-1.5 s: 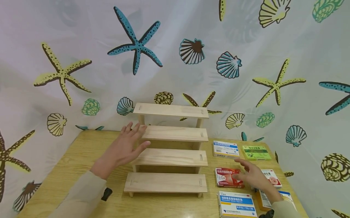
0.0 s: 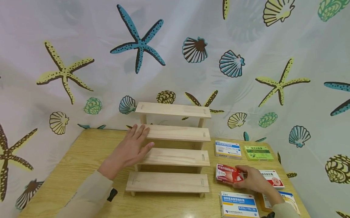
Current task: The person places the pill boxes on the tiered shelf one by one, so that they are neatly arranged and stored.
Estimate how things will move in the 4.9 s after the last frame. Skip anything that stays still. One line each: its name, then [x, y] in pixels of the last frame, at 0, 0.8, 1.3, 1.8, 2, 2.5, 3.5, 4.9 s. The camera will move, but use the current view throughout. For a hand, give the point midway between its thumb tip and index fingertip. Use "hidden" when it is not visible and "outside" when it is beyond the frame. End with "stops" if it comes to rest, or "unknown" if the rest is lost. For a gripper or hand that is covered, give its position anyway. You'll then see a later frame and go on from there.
red pill box: [230, 174] [232, 152] [226, 133] [210, 119] [203, 115] [182, 111] [159, 107] [157, 107]
right hand: [218, 168] [221, 148] [216, 131] [201, 119] [195, 116] [177, 111] [156, 106] [154, 106]

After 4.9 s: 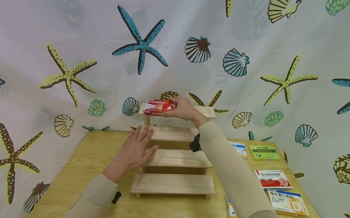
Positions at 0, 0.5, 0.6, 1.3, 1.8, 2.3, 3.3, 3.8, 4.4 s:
right hand: [157, 106] [158, 105] [158, 104] [182, 108] [200, 120] [214, 139] [230, 171] [230, 185] [230, 190]

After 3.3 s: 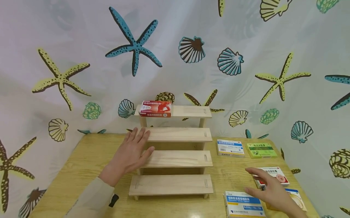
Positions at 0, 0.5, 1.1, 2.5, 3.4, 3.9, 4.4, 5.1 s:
white and blue pill box: [244, 204] [244, 204] [244, 204] [244, 204] [244, 186] [240, 158] [228, 134] [211, 117]
right hand: [228, 170] [228, 184] [228, 189] [228, 194] [229, 174] [228, 150] [217, 128] [200, 113]

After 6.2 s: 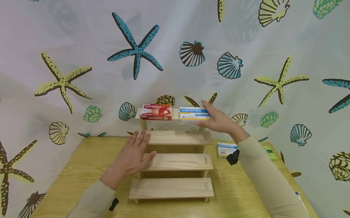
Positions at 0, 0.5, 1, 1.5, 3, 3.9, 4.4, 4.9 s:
right hand: [188, 111] [184, 112] [181, 112] [189, 106] [219, 135] [217, 143] [220, 146] [217, 149]

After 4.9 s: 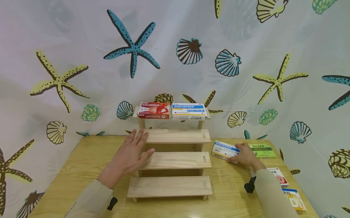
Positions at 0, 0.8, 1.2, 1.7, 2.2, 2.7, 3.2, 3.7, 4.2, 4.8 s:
white and blue pill box: [226, 151] [231, 142] [234, 138] [224, 140] [208, 141] [197, 140] [185, 140] [177, 140] [173, 138] [172, 136]
right hand: [216, 148] [222, 140] [224, 136] [216, 137] [202, 138] [192, 137] [182, 135] [175, 135] [171, 134] [170, 132]

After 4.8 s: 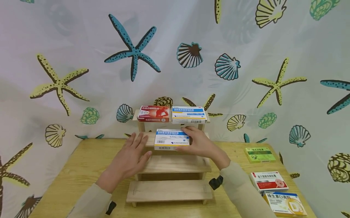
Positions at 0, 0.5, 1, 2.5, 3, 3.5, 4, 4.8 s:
right hand: [170, 135] [169, 134] [169, 134] [228, 148] [250, 162] [262, 173] [262, 182] [263, 188]

